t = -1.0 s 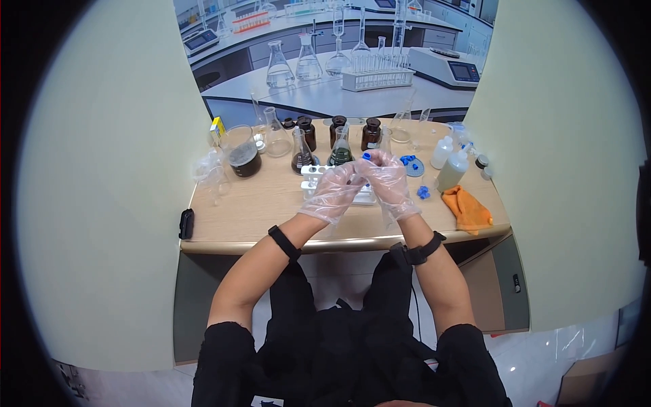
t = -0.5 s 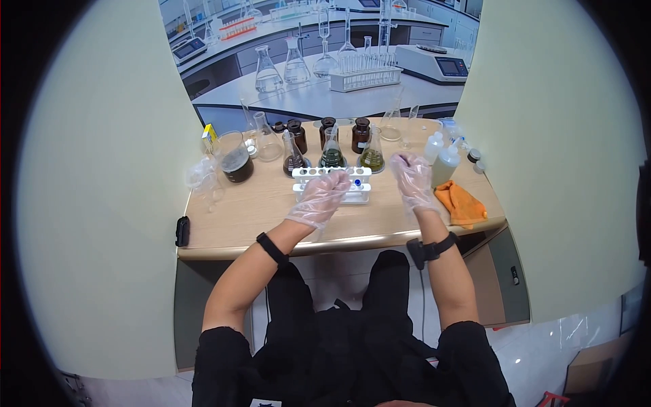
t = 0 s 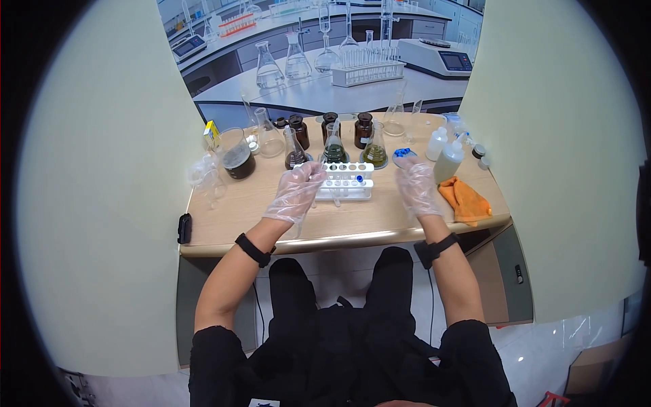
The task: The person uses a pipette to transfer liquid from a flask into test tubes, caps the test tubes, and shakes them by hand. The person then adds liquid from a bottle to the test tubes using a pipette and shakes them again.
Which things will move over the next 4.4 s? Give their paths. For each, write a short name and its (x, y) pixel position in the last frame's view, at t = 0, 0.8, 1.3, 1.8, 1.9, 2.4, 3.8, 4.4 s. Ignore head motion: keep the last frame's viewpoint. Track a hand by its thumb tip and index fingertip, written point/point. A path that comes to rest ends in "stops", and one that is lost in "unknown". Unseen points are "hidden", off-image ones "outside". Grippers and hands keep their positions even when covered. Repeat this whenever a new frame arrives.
clear test tube: (318, 169) (229, 145) (227, 145) (229, 138) (229, 136) (232, 127) (350, 167) hidden
left hand: (325, 175)/(322, 173) (232, 141)/(234, 133) (227, 140)/(221, 137) (225, 140)/(223, 139) (224, 141)/(222, 140) (237, 130)/(233, 127) (355, 172)/(351, 174) (346, 170)/(345, 167)
right hand: (402, 169)/(401, 164) (368, 175)/(363, 162) (368, 174)/(363, 162) (367, 174)/(362, 160) (367, 174)/(362, 161) (366, 179)/(361, 165) (368, 179)/(360, 165) (360, 184)/(361, 167)

